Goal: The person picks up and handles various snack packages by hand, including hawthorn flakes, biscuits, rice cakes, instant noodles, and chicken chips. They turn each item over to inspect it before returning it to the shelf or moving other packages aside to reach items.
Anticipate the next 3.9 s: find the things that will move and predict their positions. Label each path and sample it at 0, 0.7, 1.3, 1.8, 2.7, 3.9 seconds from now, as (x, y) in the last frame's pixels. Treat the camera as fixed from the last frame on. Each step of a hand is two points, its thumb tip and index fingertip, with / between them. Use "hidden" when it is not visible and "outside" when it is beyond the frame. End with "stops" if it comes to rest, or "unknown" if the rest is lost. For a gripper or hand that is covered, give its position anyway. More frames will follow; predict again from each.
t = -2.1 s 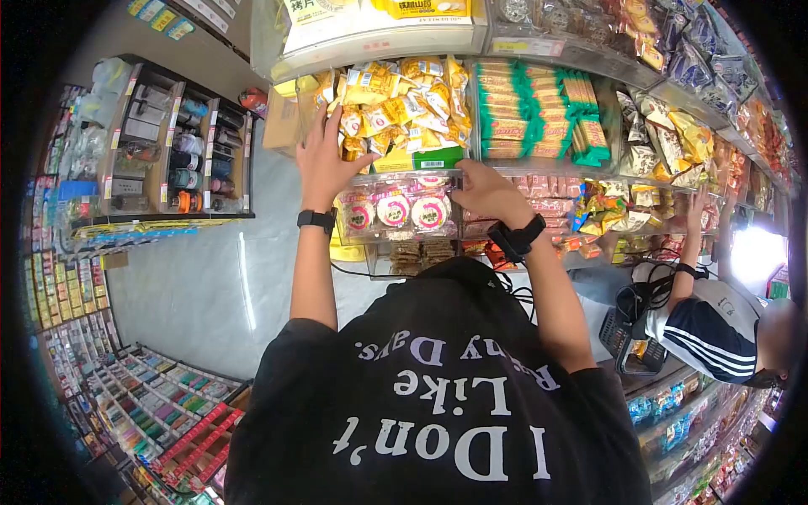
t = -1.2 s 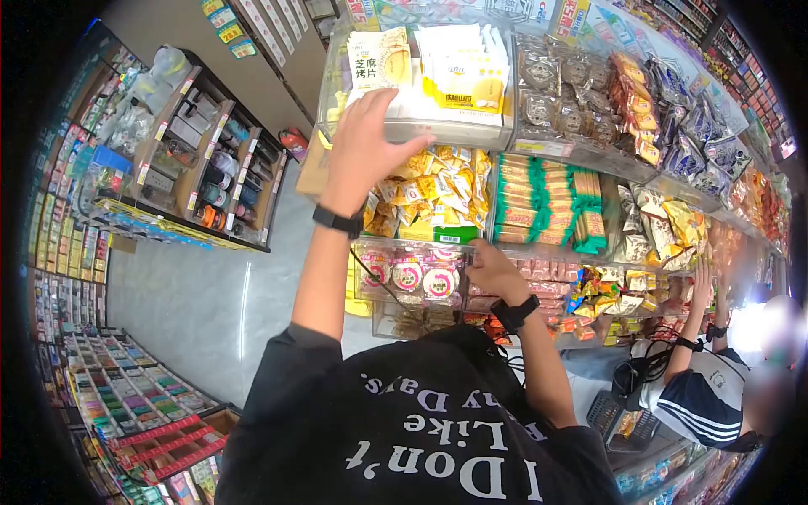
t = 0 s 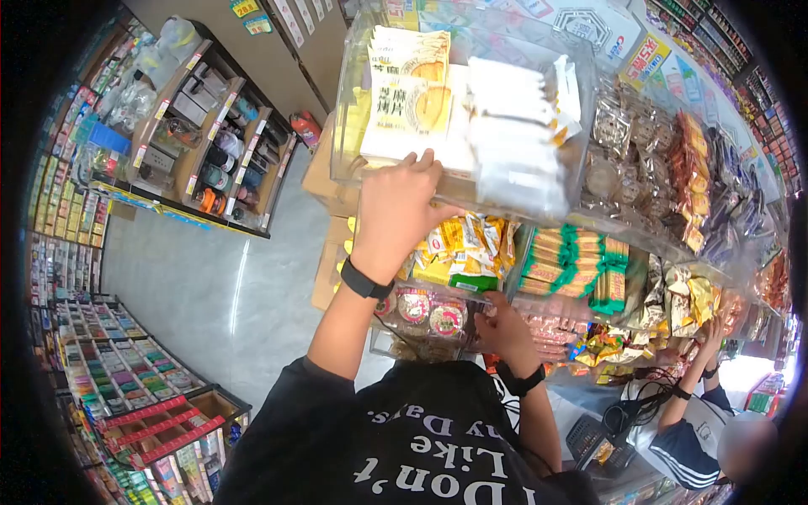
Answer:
pale yellow sesame crisp packet: (410, 109) (410, 109) (393, 94) (399, 87) (401, 84) (411, 95)
bunch of white and yellow snack packets: (518, 133) (518, 133) (506, 123) (502, 103) (503, 87) (510, 92)
left hand: (455, 211)/(436, 167) (457, 212)/(434, 171) (454, 202)/(429, 166) stops
right hand: (481, 318)/(489, 297) (504, 301)/(509, 270) (526, 199)/(539, 171) (525, 161)/(542, 135) (532, 118)/(537, 99) (533, 142)/(538, 111)

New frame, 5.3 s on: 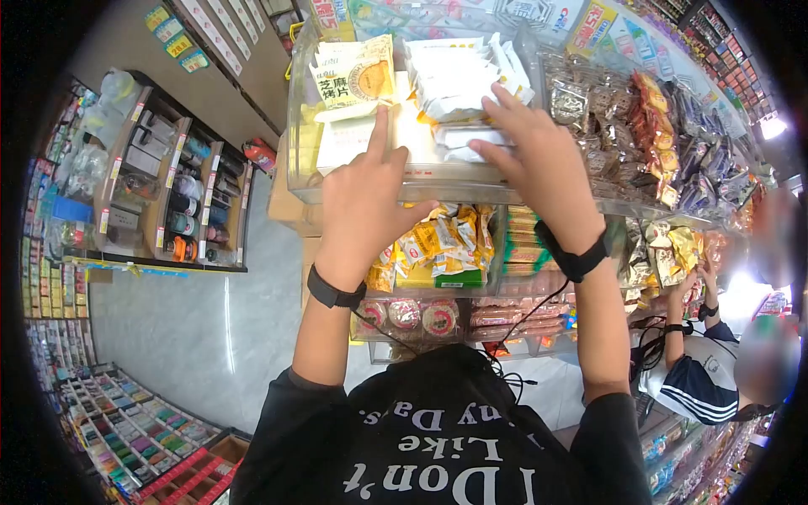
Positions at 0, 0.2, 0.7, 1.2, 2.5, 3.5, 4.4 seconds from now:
clear plastic snack bin: (414, 111) (416, 115) (425, 118) (423, 130) (414, 136) stops
pale yellow sesame crisp packet: (353, 111) (354, 110) (355, 113) (357, 117) (363, 130) stops
bunch of white and yellow snack packets: (461, 91) (461, 97) (469, 98) (469, 111) stops
round rice cake in pink wrapper: (439, 317) (439, 317) (439, 317) (439, 317) (439, 317) (436, 324) (471, 362)
left hand: (425, 204)/(399, 165) (429, 205)/(406, 161) (435, 206)/(409, 157) (429, 198)/(404, 154) (450, 284)/(446, 266) (403, 354)/(396, 355) (459, 363)/(462, 359)
right hand: (479, 146)/(489, 107) (473, 163)/(492, 108) (483, 176)/(500, 135) (499, 324)/(500, 306) (467, 339)/(471, 332) (443, 344)/(441, 314) (477, 379)/(490, 341)

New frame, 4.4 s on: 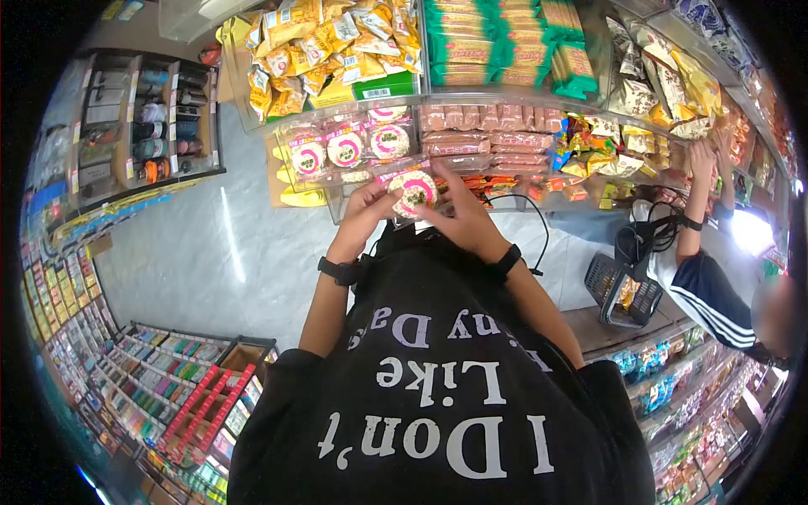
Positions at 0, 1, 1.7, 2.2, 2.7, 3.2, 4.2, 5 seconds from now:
round rice cake in pink wrapper: (413, 192) (447, 170) (383, 149) (363, 156) (349, 142) (372, 139) (392, 182) (384, 142)
left hand: (398, 193)/(405, 191) (431, 185)/(435, 183) (362, 169)/(357, 178) (338, 175)/(342, 172) (319, 161)/(329, 161) (343, 160)/(351, 168) (370, 203)/(373, 201) (347, 183)/(348, 176)
right hand: (420, 211)/(438, 163) (474, 181)/(464, 171) (410, 155)/(405, 154) (385, 160)/(381, 160) (374, 141)/(366, 143) (399, 141)/(392, 151) (406, 184)/(412, 188) (421, 174)/(420, 166)

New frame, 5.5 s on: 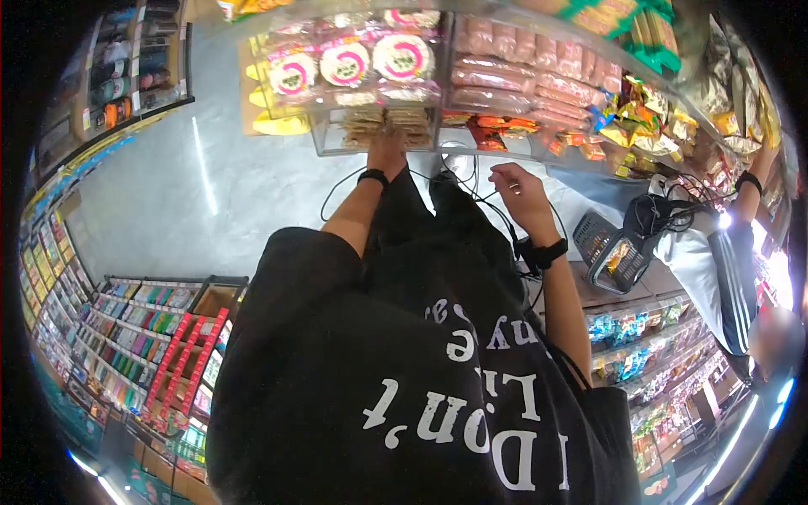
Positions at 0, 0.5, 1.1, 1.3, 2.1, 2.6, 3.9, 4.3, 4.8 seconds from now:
clear pack of pale biscuits: (394, 133) (425, 167) (529, 262) (537, 271) (510, 278) (490, 254) (405, 132) (410, 139) (410, 139)
left hand: (402, 148)/(402, 131) (419, 171)/(414, 164) (510, 253)/(512, 246) (517, 261)/(518, 252) (482, 260)/(501, 243) (474, 245)/(484, 235) (360, 185)/(355, 173) (353, 154)/(352, 146) (431, 186)/(426, 178)
right hand: (496, 176)/(495, 171) (548, 216)/(546, 208) (554, 260)/(543, 248) (561, 269)/(551, 258) (553, 294)/(554, 289) (522, 265)/(539, 249) (416, 140)/(409, 136) (450, 144)/(460, 137) (485, 136)/(499, 135)

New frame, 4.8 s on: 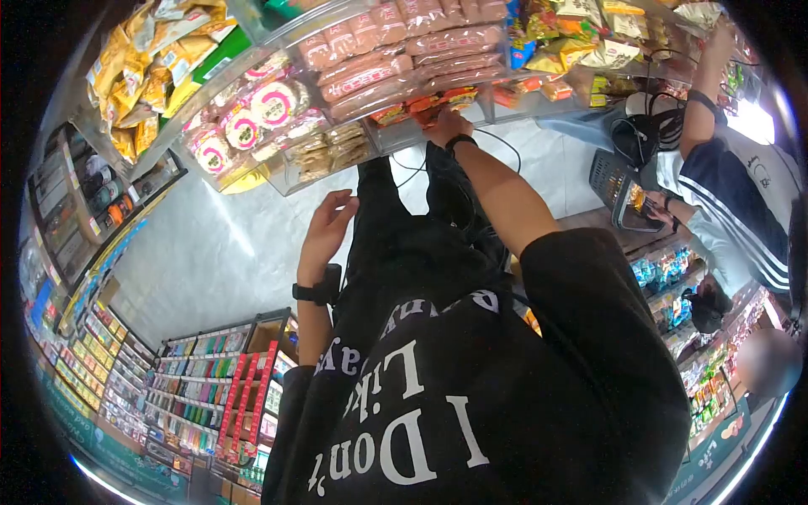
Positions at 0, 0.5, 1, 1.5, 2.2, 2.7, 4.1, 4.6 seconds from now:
orange instant noodle packet: (432, 117) (445, 168) (541, 198) (577, 220) (563, 198) (541, 179) (430, 113) (435, 123)
left hand: (353, 201)/(353, 193) (448, 193)/(433, 149) (517, 244)/(531, 216) (550, 279)/(550, 237) (539, 246)/(544, 219) (523, 225)/(523, 196) (436, 132)/(427, 114) (440, 138)/(431, 125)
right hand: (419, 122)/(438, 113) (465, 154)/(473, 171) (602, 187)/(579, 161) (653, 227)/(632, 197) (619, 235)/(623, 218) (601, 207)/(611, 183) (452, 116)/(441, 102) (451, 132)/(437, 119)

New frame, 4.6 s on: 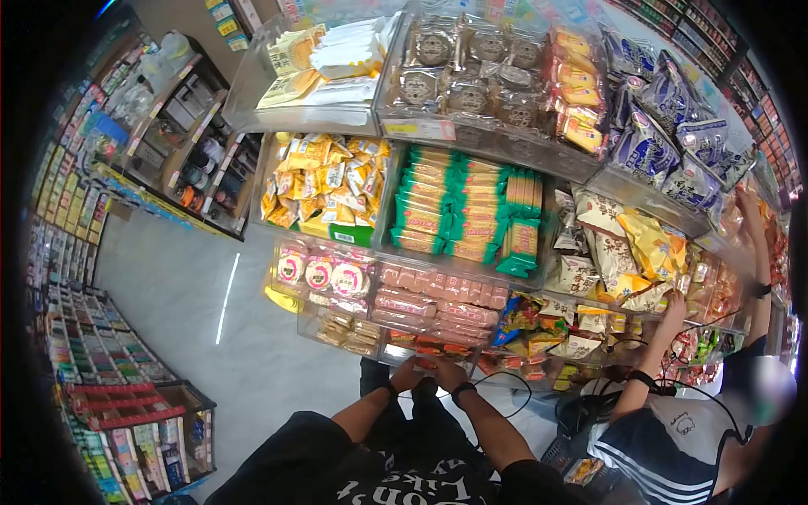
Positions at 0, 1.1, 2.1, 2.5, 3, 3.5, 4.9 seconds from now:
left hand: (425, 373)/(425, 361) (358, 247)/(329, 234) (343, 256)/(337, 233) (371, 278)/(370, 260) (496, 357)/(495, 344) (455, 365)/(453, 357) (470, 389)/(465, 375)
right hand: (435, 371)/(431, 358) (465, 385)/(467, 384) (532, 356)/(539, 356) (534, 350)/(564, 334) (538, 348)/(547, 335) (546, 366)/(553, 361) (527, 391)/(530, 378)

